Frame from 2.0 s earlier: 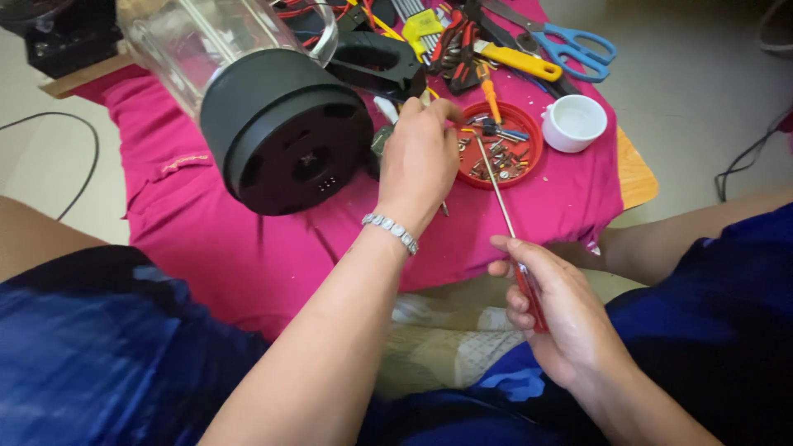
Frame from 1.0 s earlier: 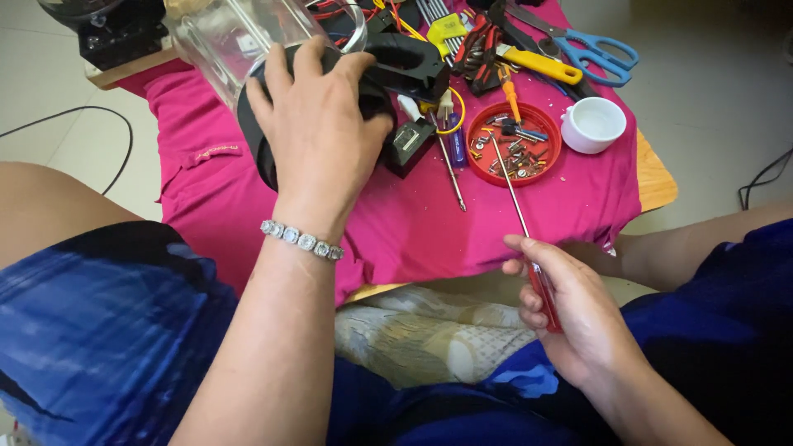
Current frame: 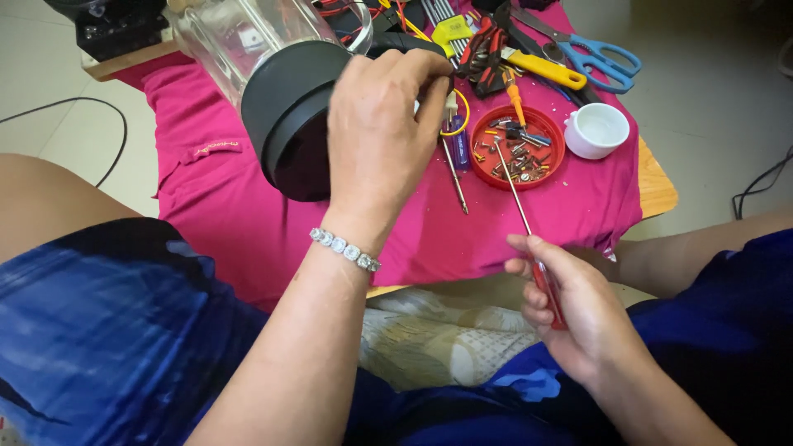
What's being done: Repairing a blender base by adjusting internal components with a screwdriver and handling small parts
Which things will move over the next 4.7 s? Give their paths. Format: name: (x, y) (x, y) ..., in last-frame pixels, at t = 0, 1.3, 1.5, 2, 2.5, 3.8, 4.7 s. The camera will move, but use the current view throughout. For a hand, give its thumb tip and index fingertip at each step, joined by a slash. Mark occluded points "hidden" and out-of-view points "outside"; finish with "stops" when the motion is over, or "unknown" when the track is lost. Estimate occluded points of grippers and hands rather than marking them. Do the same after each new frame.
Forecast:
red-handled long screwdriver: (530, 235) (509, 235) (526, 233) (539, 232) (542, 233) (532, 240) (536, 237)
left hand: (443, 82)/(442, 73) (450, 123)/(456, 106) (459, 127)/(470, 115) (475, 127)/(479, 120) (473, 130)/(470, 128) (488, 106)/(485, 93) (453, 125)/(466, 110)
right hand: (540, 242)/(510, 240) (515, 258)/(491, 251) (530, 250)/(506, 243) (544, 245)/(519, 239) (547, 243)/(522, 239) (537, 251)/(510, 246) (541, 248)/(515, 243)

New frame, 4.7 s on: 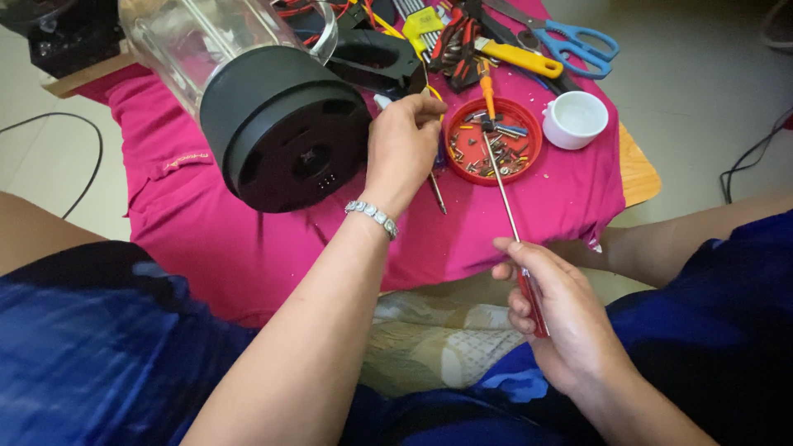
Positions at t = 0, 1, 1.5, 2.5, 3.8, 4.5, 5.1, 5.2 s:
left hand: (427, 127)/(439, 111) (435, 134)/(443, 137) (458, 150)/(465, 145) (449, 143)/(453, 146) (458, 142)/(455, 139) (452, 123)/(460, 115) (451, 126)/(461, 121) (445, 116)/(459, 108)

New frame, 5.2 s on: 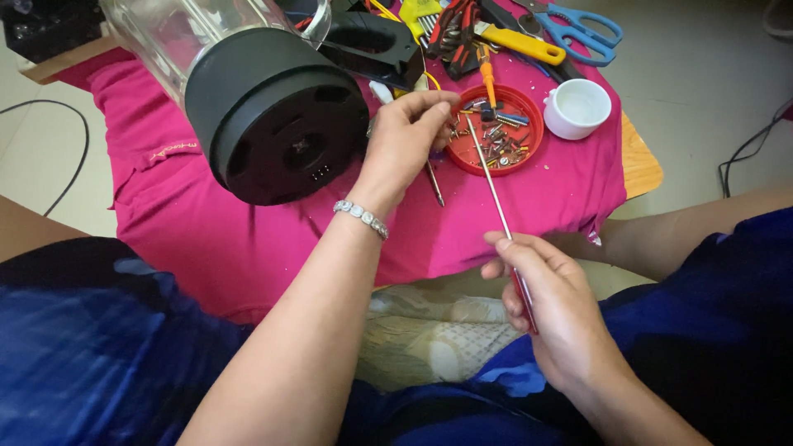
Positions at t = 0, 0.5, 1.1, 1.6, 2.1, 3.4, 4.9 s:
red-handled long screwdriver: (504, 227) (491, 225) (492, 230) (493, 228) (495, 228) (493, 229) (490, 218)
right hand: (508, 244)/(485, 239) (496, 249)/(475, 250) (500, 248)/(474, 246) (502, 246)/(473, 242) (505, 246)/(476, 240) (494, 252)/(477, 245) (485, 260)/(476, 246)

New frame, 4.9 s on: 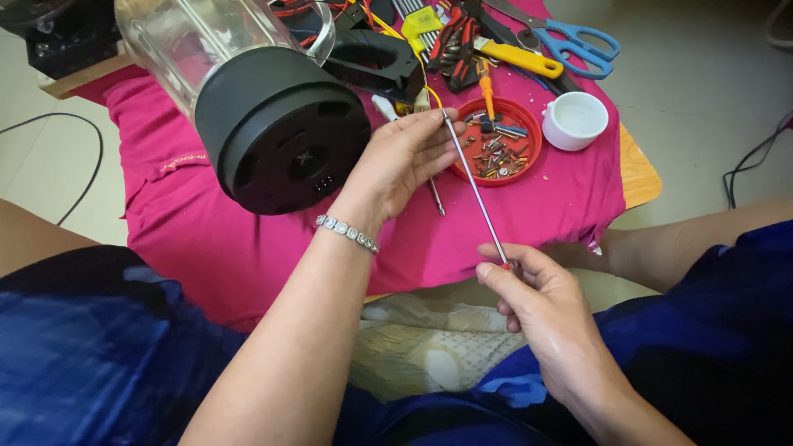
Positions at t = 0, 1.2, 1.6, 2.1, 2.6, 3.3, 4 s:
red-handled long screwdriver: (491, 229) (505, 234) stops
small silver screw: (444, 113) (475, 117) (482, 123) (483, 122) (470, 129) (469, 133) (475, 127)
left hand: (435, 116)/(455, 116) (442, 142)/(445, 140) (447, 143)/(447, 138) (460, 134)/(460, 126) (431, 105)/(449, 100) (432, 103)/(451, 101) (446, 132)/(451, 125)
right hand: (486, 272)/(477, 258) (504, 263)/(487, 251) stops

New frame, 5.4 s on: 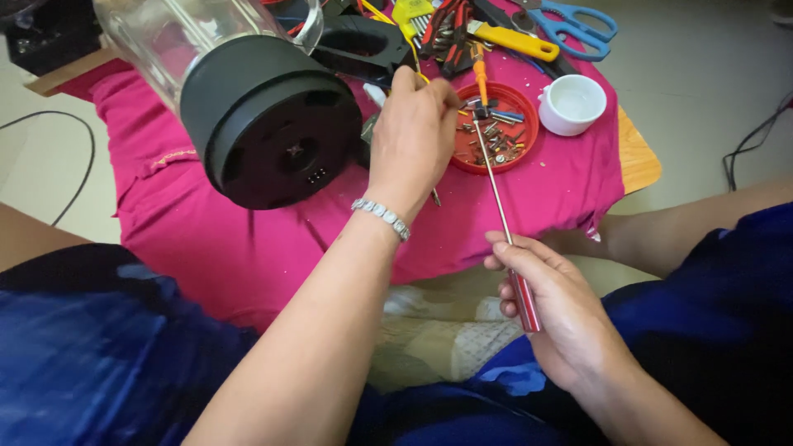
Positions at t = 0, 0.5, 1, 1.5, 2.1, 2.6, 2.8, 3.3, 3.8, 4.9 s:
red-handled long screwdriver: (506, 228) (502, 233) (492, 235) (490, 236) (489, 231) (482, 231) (480, 233) (473, 230) (465, 226) (346, 122)
glass blender jar with black base: (232, 81) (232, 81) (241, 77) (247, 79) (236, 90) (223, 99) (230, 101) (181, 81) (135, 69) (168, 77)
small silver screw: (475, 118) (470, 130) (453, 130) (450, 128) (448, 129) (438, 132) (434, 133) (421, 129) (410, 124) hidden
left hand: (450, 111)/(450, 105) (426, 111)/(430, 100) (331, 138)/(288, 39) (333, 130)/(283, 37) (304, 138)/(237, 55) (266, 178)/(252, 67) (263, 175)/(256, 85) (192, 96)/(86, 38) (92, 17)/(9, 26) (136, 40)/(65, 57)
right hand: (507, 250)/(487, 239) (503, 252)/(483, 244) (494, 258)/(476, 249) (492, 257)/(473, 247) (492, 253)/(473, 245) (485, 252)/(466, 245) (483, 253)/(465, 246) (477, 251)/(458, 242) (470, 255)/(452, 247) (357, 158)/(345, 115)

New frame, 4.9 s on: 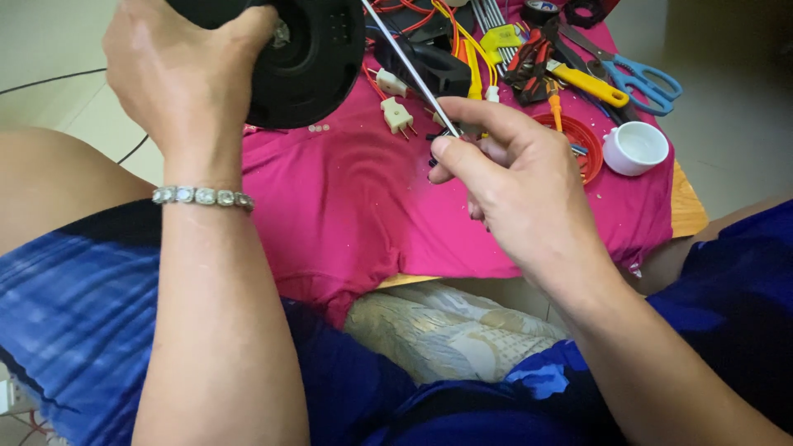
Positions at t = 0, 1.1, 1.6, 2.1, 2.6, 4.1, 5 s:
red-handled long screwdriver: (441, 114) (431, 112) (434, 115) (435, 116) (439, 117) (453, 138) (462, 145)
glass blender jar with black base: (266, 43) (271, 51) (276, 53) (280, 54) (275, 52) (283, 53) (285, 52)
left hand: (257, 3)/(195, 8) (257, 18)/(191, 1) (267, 21)/(197, 6) (271, 30)/(212, 13) (286, 53)/outside (297, 83)/outside (302, 87)/outside
right hand: (446, 150)/(438, 108) (427, 139)/(420, 100) (431, 143)/(423, 102) (435, 143)/(429, 104) (454, 128)/(433, 112) (472, 143)/(457, 157) (483, 151)/(478, 180)

